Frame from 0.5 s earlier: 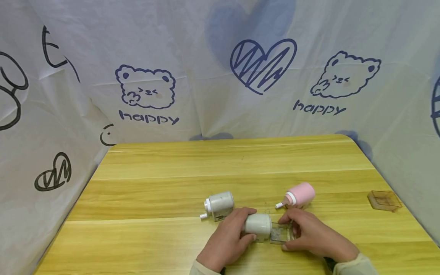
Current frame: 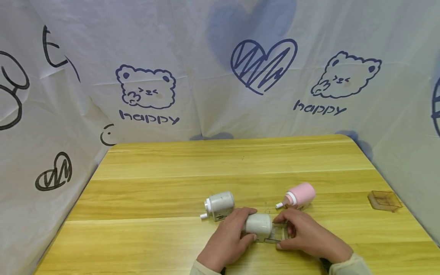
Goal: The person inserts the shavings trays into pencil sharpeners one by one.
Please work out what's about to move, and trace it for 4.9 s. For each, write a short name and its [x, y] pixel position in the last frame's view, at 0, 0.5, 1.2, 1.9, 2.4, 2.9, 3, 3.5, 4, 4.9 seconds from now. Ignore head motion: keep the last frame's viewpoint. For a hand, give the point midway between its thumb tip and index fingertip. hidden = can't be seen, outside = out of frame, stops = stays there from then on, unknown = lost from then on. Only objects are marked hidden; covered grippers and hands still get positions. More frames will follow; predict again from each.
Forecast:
clear gray shavings tray: [276, 232] [275, 232] [275, 231] [274, 231] [273, 232] [272, 232] [272, 232] [271, 234] [269, 236] [266, 236]
right hand: [272, 228] [269, 227] [267, 225] [264, 226] [263, 224] [263, 223] [263, 222] [262, 222] stops

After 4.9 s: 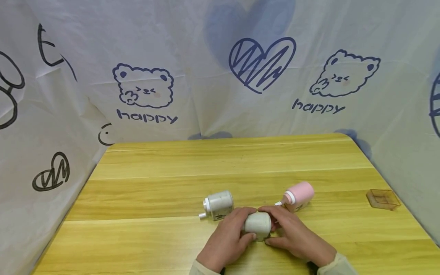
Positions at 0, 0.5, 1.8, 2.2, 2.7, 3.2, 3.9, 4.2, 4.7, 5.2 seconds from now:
gray pencil sharpener: [257, 225] [257, 225] [262, 203] stops
clear brownish shavings tray: [383, 199] [383, 199] [383, 199] [374, 198] [373, 199] [373, 199] [368, 202] [365, 203] [338, 209] [325, 222]
left hand: [254, 219] [253, 218] [254, 194] [252, 202] [251, 214] [251, 215] [251, 217] [251, 218] [252, 218] [256, 218]
right hand: [258, 220] [256, 220] [354, 181] [365, 191] [364, 195] [367, 196] [366, 199] [361, 199] [335, 206] [324, 215]

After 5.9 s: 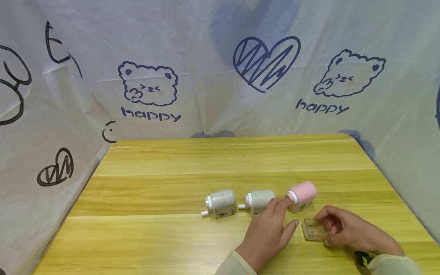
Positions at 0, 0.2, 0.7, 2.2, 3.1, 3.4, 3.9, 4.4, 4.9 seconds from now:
clear brownish shavings tray: [314, 230] [314, 230] [314, 231] [313, 229] [306, 231] [302, 232] [299, 233] [298, 234] [295, 233]
pink pencil sharpener: [302, 195] [306, 194] [310, 192] [295, 227] [282, 231] [281, 229] stops
left hand: [290, 207] [298, 195] [302, 191] [286, 221] [271, 223] [267, 221] stops
right hand: [316, 225] [314, 226] [313, 225] [312, 225] [306, 227] [302, 229] [299, 230] [297, 230] [293, 230]

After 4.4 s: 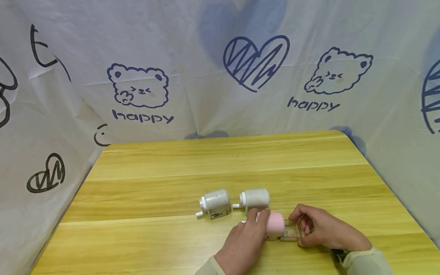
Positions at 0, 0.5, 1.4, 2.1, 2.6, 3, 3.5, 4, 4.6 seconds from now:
clear brownish shavings tray: [291, 231] [288, 231] [286, 231] [283, 234] [281, 236] hidden hidden hidden hidden
pink pencil sharpener: [274, 225] [274, 225] [274, 225] [273, 224] [274, 225] [273, 225] [273, 225] [293, 225] [304, 199]
left hand: [261, 218] [262, 217] [261, 217] [261, 217] [262, 218] [263, 217] [262, 217] [268, 223] [264, 233]
right hand: [290, 227] [286, 227] [280, 226] [276, 225] [273, 223] [268, 223] [266, 222] [290, 224] [302, 199]

